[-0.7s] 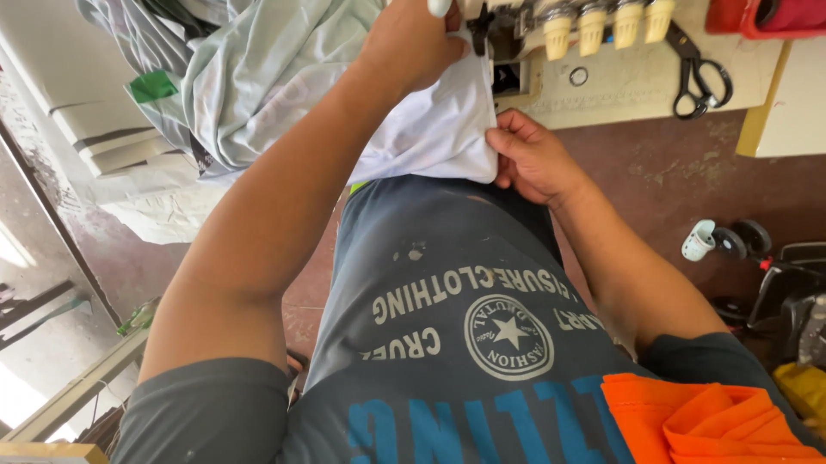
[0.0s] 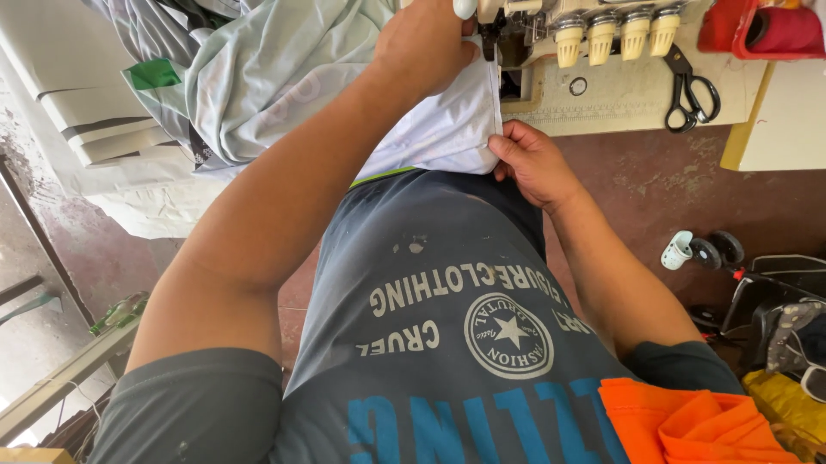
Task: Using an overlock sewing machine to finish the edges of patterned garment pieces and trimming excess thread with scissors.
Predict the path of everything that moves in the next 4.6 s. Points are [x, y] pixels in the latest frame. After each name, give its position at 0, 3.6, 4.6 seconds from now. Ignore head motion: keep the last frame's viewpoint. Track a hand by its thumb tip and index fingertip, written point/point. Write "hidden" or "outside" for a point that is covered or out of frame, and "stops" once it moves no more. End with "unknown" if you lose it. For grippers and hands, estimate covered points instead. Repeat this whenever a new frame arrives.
white and green patterned jersey: [348, 77] [383, 83] [378, 67]
right hand: [492, 139]/[495, 147] [492, 148]/[482, 143] [488, 123]/[482, 129]

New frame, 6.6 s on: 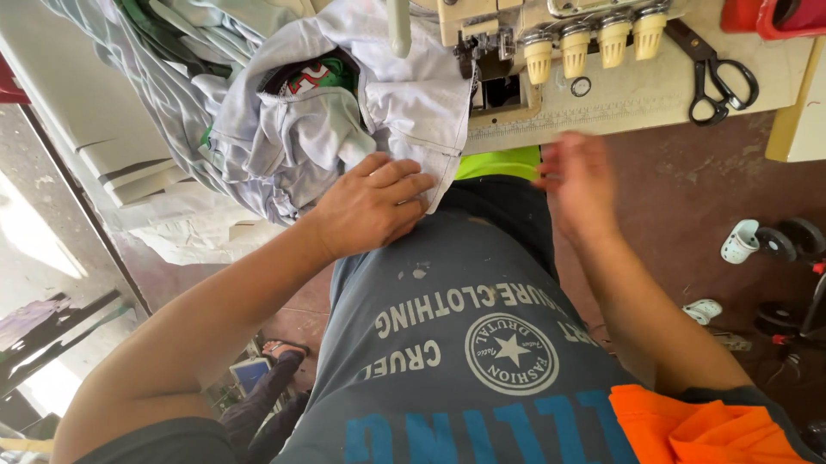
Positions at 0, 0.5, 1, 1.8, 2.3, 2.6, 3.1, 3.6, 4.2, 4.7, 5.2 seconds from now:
white and green patterned jersey: [342, 116] [331, 118] [337, 112] [325, 116] [316, 113] [314, 117] [337, 116] [374, 125] [333, 122] [323, 117] [322, 120]
left hand: [428, 207]/[419, 202] [454, 115]/[458, 103] [442, 128]/[452, 110] [462, 119]/[446, 103] [452, 99]/[432, 72] [438, 101]/[419, 48] [309, 100]/[320, 111] [368, 94]/[361, 67] [451, 108]/[448, 112] [450, 106]/[440, 114] [453, 92]/[433, 75]
right hand: [574, 138]/[568, 137] [484, 166]/[469, 155] [463, 178]/[462, 180] [465, 153]/[461, 155] [464, 135]/[468, 143] [462, 140]/[464, 136] [447, 121]/[424, 110] [464, 165]/[460, 160] [455, 169]/[459, 177] [462, 151]/[469, 162] [471, 124]/[470, 126]

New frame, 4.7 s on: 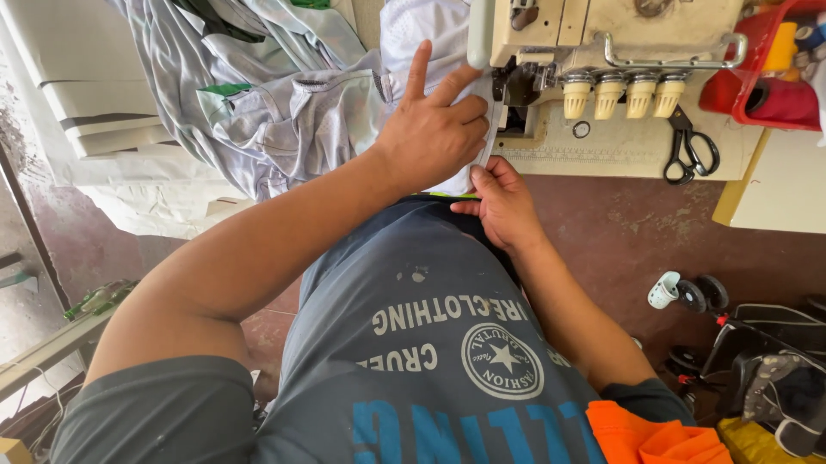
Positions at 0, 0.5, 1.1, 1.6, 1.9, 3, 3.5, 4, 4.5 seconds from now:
white and green patterned jersey: [348, 110] [348, 112] [390, 102] [374, 105] [347, 103] [336, 102] [331, 86] [334, 81] [327, 80]
left hand: [480, 125]/[468, 130] [486, 112]/[472, 93] [394, 123]/[391, 117] unknown
right hand: [474, 169]/[480, 181] [488, 146]/[487, 148] [465, 167]/[454, 145] [474, 188]/[474, 193] [482, 188]/[480, 195] [482, 159]/[485, 171] [487, 150]/[485, 157] [492, 139]/[486, 148] [492, 136]/[484, 148]

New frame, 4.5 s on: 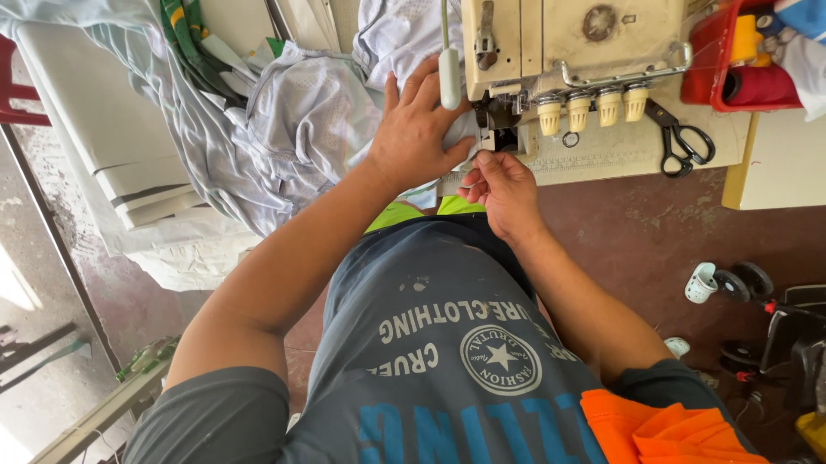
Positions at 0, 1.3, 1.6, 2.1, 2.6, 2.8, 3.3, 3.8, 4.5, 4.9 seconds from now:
white and green patterned jersey: [329, 129] [316, 109] [302, 114] [308, 108] [284, 161] [245, 175] [306, 179] [284, 168] [282, 176] [297, 173]
black scissors: [672, 131] [637, 192] [548, 263] [475, 176] [597, 214] [645, 165] [678, 131] [614, 231] [441, 204] [569, 221]
left hand: [470, 143]/[468, 103] [394, 127]/[368, 146] [383, 115]/[369, 131] [374, 137]/[358, 147] [188, 157]/[189, 138] [80, 226]/[65, 217] [298, 199]/[303, 182] [371, 174]/[370, 176] [365, 173]/[363, 179] [394, 211]/[397, 211]
right hand: [483, 155]/[478, 166] [624, 222]/[632, 199] [572, 297]/[555, 255] [493, 211]/[487, 182] [608, 253]/[613, 223] [645, 206]/[658, 177] [679, 156]/[697, 124] [633, 259]/[632, 224] [474, 234]/[464, 199] [597, 255]/[591, 226]

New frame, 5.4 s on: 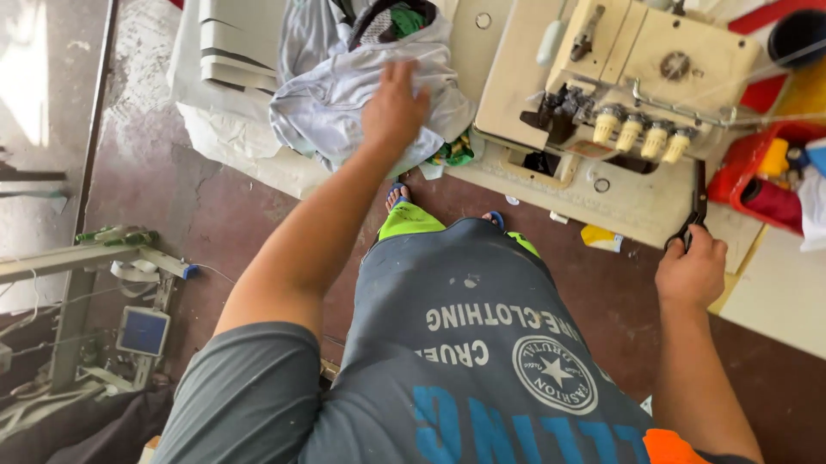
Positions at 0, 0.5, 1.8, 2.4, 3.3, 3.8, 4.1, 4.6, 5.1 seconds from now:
white and green patterned jersey: [361, 90] [355, 38] [347, 44] [358, 63] [346, 37] [369, 35] [368, 28] [362, 78] [393, 88]
left hand: [428, 93]/[421, 67] outside [342, 50]/[354, 43] [339, 94]/[348, 84] [373, 98]/[384, 104] [425, 96]/[436, 102] [422, 115]/[425, 104] [423, 74]/[424, 76] [476, 75]/[465, 74]
right hand: [679, 242]/[693, 228] [536, 184]/[533, 164] [345, 96]/[346, 86] [456, 180]/[464, 174] [422, 157]/[428, 158] [460, 151]/[465, 136] [442, 121]/[439, 126] [419, 119]/[431, 118] [479, 151]/[481, 153]

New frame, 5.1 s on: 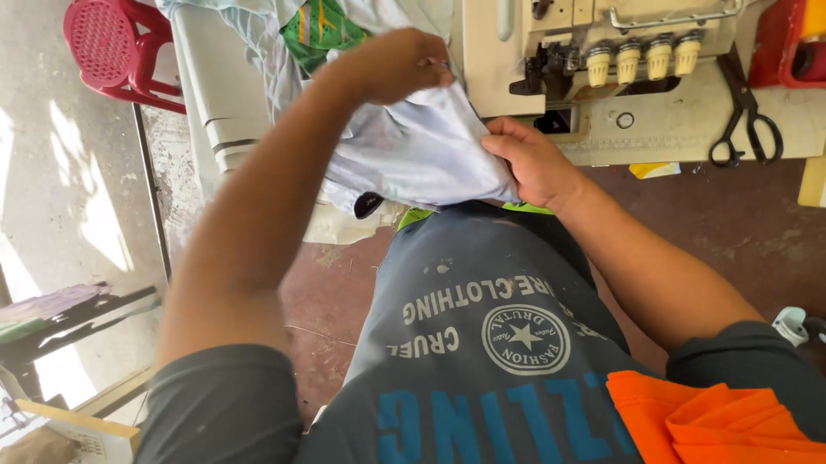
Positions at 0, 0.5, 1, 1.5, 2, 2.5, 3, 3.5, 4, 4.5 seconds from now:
white and green patterned jersey: [381, 122] [407, 112] [412, 108] [415, 112] [417, 111] [409, 100] [409, 104] [403, 100] [403, 98] [409, 92]
left hand: [452, 77]/[443, 80] [536, 105]/[523, 84] [545, 93]/[531, 83] [551, 90]/[530, 70] [553, 90]/[529, 70] [533, 88]/[530, 66] [529, 93]/[528, 70] [529, 91]/[528, 68] [524, 103]/[518, 94] [517, 146]/[513, 143]
right hand: [485, 143]/[487, 145] [544, 158]/[546, 166] [552, 158]/[551, 159] [551, 153]/[553, 157] [551, 152]/[552, 159] [550, 177]/[545, 176] [551, 179]/[542, 181] [544, 180]/[536, 181] [539, 173]/[535, 174] [532, 142]/[527, 116]

